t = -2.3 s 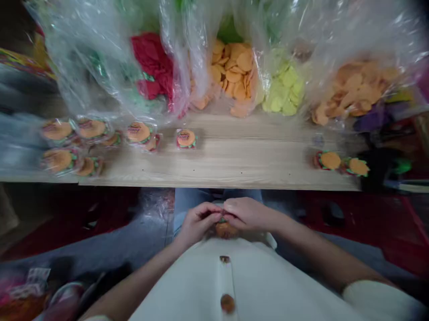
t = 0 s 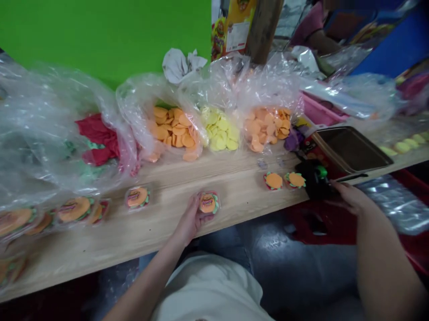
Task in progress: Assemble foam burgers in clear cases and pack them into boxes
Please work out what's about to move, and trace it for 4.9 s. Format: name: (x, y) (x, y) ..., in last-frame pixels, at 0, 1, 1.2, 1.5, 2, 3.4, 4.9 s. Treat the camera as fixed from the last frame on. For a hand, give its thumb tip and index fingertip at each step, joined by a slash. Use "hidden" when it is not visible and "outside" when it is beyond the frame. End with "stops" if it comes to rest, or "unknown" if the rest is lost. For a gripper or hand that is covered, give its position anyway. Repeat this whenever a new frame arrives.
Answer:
foam burger in clear case: (208, 204) (204, 202) (205, 202) (206, 200) (189, 205) (129, 196) (129, 196)
foam burger in clear case: (273, 181) (273, 181) (273, 181) (273, 181) (273, 181) (273, 181) (202, 210)
left hand: (198, 199)/(203, 193) (203, 200)/(206, 192) (203, 200)/(205, 192) (197, 200)/(201, 192) (173, 210)/(177, 200) (114, 199)/(106, 193) (185, 208)/(184, 212)
right hand: (326, 180)/(327, 182) (334, 196)/(333, 198) (322, 198)/(323, 202) (244, 215)/(247, 193) (192, 221)/(202, 197) (257, 168)/(251, 168) (207, 202)/(206, 194)

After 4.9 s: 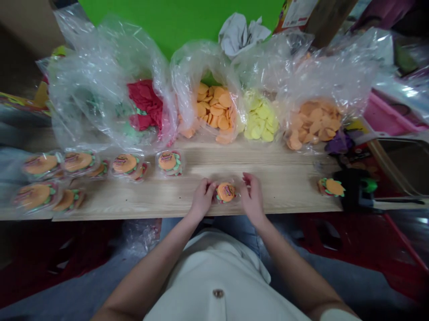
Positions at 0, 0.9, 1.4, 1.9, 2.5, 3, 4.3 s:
foam burger in clear case: (226, 192) (217, 229) (218, 232) (215, 218) (219, 217) (207, 208) (199, 250)
left hand: (217, 184)/(215, 188) (204, 224)/(206, 219) (217, 225)/(219, 221) (220, 223)/(215, 210) (209, 198)/(208, 203) (204, 199)/(206, 191) (188, 229)/(190, 226)
right hand: (239, 184)/(238, 176) (217, 199)/(223, 212) (212, 199)/(220, 213) (225, 197)/(225, 210) (222, 188)/(227, 202) (217, 180)/(218, 192) (199, 230)/(204, 237)

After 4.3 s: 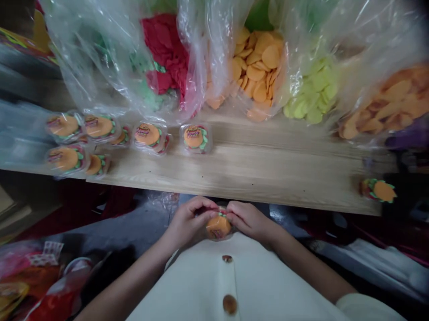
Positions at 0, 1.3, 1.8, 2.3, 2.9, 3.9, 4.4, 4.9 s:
foam burger in clear case: (219, 226) (255, 251) (285, 206) (321, 172) (351, 180) (313, 179) (359, 211) (359, 211)
left hand: (217, 213)/(218, 211) (235, 216)/(235, 214) (257, 190)/(252, 175) (281, 166)/(284, 159) (300, 168)/(301, 162) (284, 170)/(273, 162) unknown
right hand: (227, 216)/(230, 222) (243, 218)/(251, 223) (266, 205)/(256, 210) outside/(420, 208) outside outside/(415, 214) unknown

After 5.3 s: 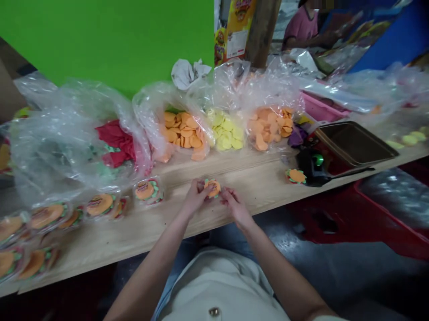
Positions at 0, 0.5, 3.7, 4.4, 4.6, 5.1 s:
foam burger in clear case: (212, 188) (190, 188) (70, 246) (66, 250) stops
foam burger in clear case: (296, 176) (296, 176) (296, 176) (214, 202) stops
clear plastic lid: (284, 159) (284, 159) (226, 174) (206, 186) (204, 200) (208, 203)
left hand: (212, 184)/(206, 183) (194, 184)/(191, 185) (89, 247)/(70, 241) (199, 204)/(200, 204) (197, 205)/(197, 208) (200, 203)/(198, 207)
right hand: (228, 191)/(225, 190) (209, 198)/(210, 201) (232, 168)/(231, 169) (220, 182)/(216, 174) (218, 216)/(210, 198) (224, 186)/(221, 185)

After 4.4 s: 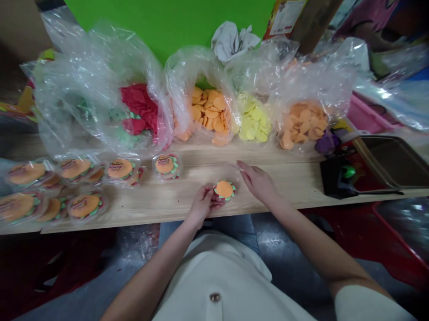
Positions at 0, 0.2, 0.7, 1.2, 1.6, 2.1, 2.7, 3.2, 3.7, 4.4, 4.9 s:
foam burger in clear case: (225, 190) (225, 191) (228, 192) (216, 244) (209, 239) (212, 224) (209, 213) (206, 244) (213, 232) (233, 189) (244, 180)
clear plastic lid: (231, 173) (228, 186) (231, 189) (214, 243) (204, 242) (208, 227) (206, 215) (205, 247) (210, 236) (241, 191) (254, 178)
left hand: (216, 190)/(217, 190) (214, 190)/(213, 193) (218, 189)/(214, 192) (206, 229)/(203, 236) (214, 242)/(215, 225) (216, 226)/(209, 207) (215, 216)/(202, 204) (202, 223)/(202, 226) (202, 216)/(204, 219) (227, 193)/(223, 180) (233, 185)/(230, 177)
right hand: (243, 172)/(239, 163) (235, 206)/(232, 186) (246, 177)/(242, 175) (215, 214)/(220, 226) (207, 208)/(213, 220) (219, 197)/(224, 210) (220, 192)/(219, 204) (217, 213)/(214, 227) (221, 201)/(224, 215) (232, 205)/(228, 209) (363, 189)/(362, 188)

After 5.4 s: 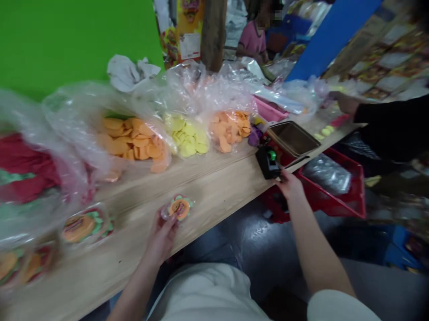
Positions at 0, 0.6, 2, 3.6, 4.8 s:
foam burger in clear case: (179, 209) (174, 206) (65, 303) outside outside
clear plastic lid: (179, 208) (174, 205) (63, 305) outside outside
left hand: (177, 215)/(172, 206) (162, 212)/(167, 202) outside unknown
right hand: (285, 170)/(282, 174) (271, 179)/(268, 182) outside (98, 244)/(73, 246) (220, 207)/(215, 192)

